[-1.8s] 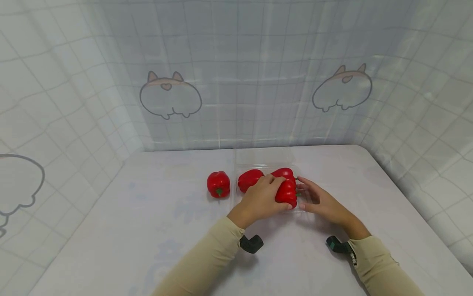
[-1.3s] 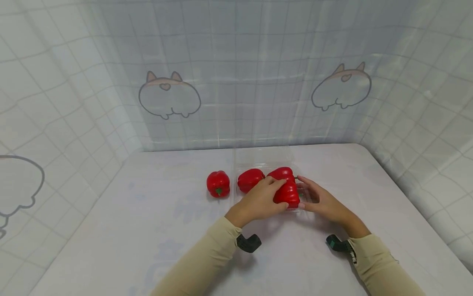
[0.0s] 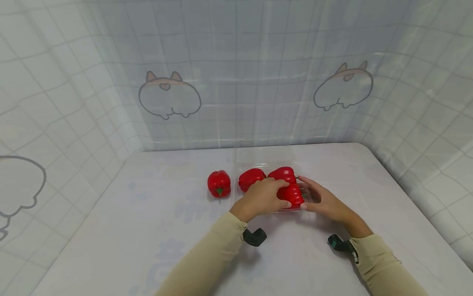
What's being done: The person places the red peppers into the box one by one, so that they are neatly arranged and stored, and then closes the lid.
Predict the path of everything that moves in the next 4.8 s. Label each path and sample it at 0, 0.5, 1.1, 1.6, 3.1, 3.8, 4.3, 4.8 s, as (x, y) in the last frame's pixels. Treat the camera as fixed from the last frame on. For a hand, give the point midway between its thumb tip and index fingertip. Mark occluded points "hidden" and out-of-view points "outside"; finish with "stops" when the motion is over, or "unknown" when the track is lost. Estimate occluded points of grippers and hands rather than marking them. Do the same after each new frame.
left hand: (284, 198) (282, 199) (276, 196) (266, 193) (205, 169) (209, 173) stops

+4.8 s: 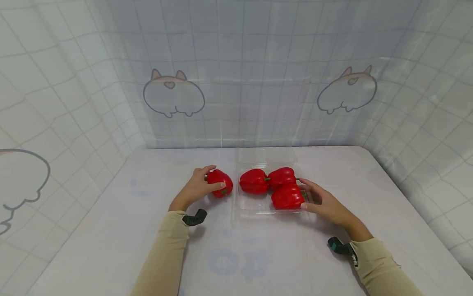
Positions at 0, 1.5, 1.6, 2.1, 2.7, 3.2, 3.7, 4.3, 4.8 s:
red bell pepper: (220, 183) (221, 172) (221, 171) (223, 169) (226, 172) (229, 172) (234, 175) (242, 176) (250, 182)
left hand: (213, 177) (211, 166) (211, 166) (213, 160) (218, 165) (222, 166) (232, 176) (239, 176) (246, 177)

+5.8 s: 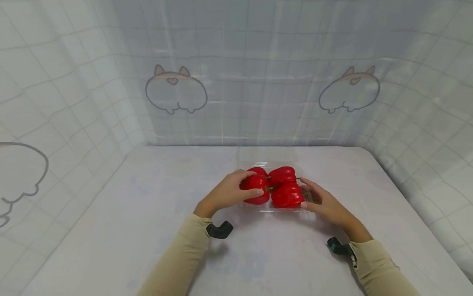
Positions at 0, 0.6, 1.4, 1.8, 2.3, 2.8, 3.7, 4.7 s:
left hand: (253, 185) (259, 193) (259, 196) (257, 196) (257, 197) (257, 197) (256, 198) (234, 163)

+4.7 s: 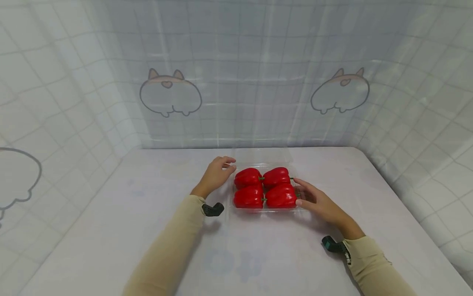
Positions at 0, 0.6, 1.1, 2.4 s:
left hand: (229, 164) (231, 160) (230, 161) (225, 145)

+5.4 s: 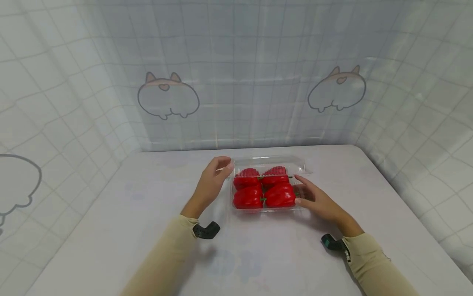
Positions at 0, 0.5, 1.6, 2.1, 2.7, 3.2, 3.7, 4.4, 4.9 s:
left hand: (225, 163) (228, 177) (230, 193) (228, 195) (223, 197) stops
right hand: (288, 190) (294, 185) (297, 189) (298, 199) stops

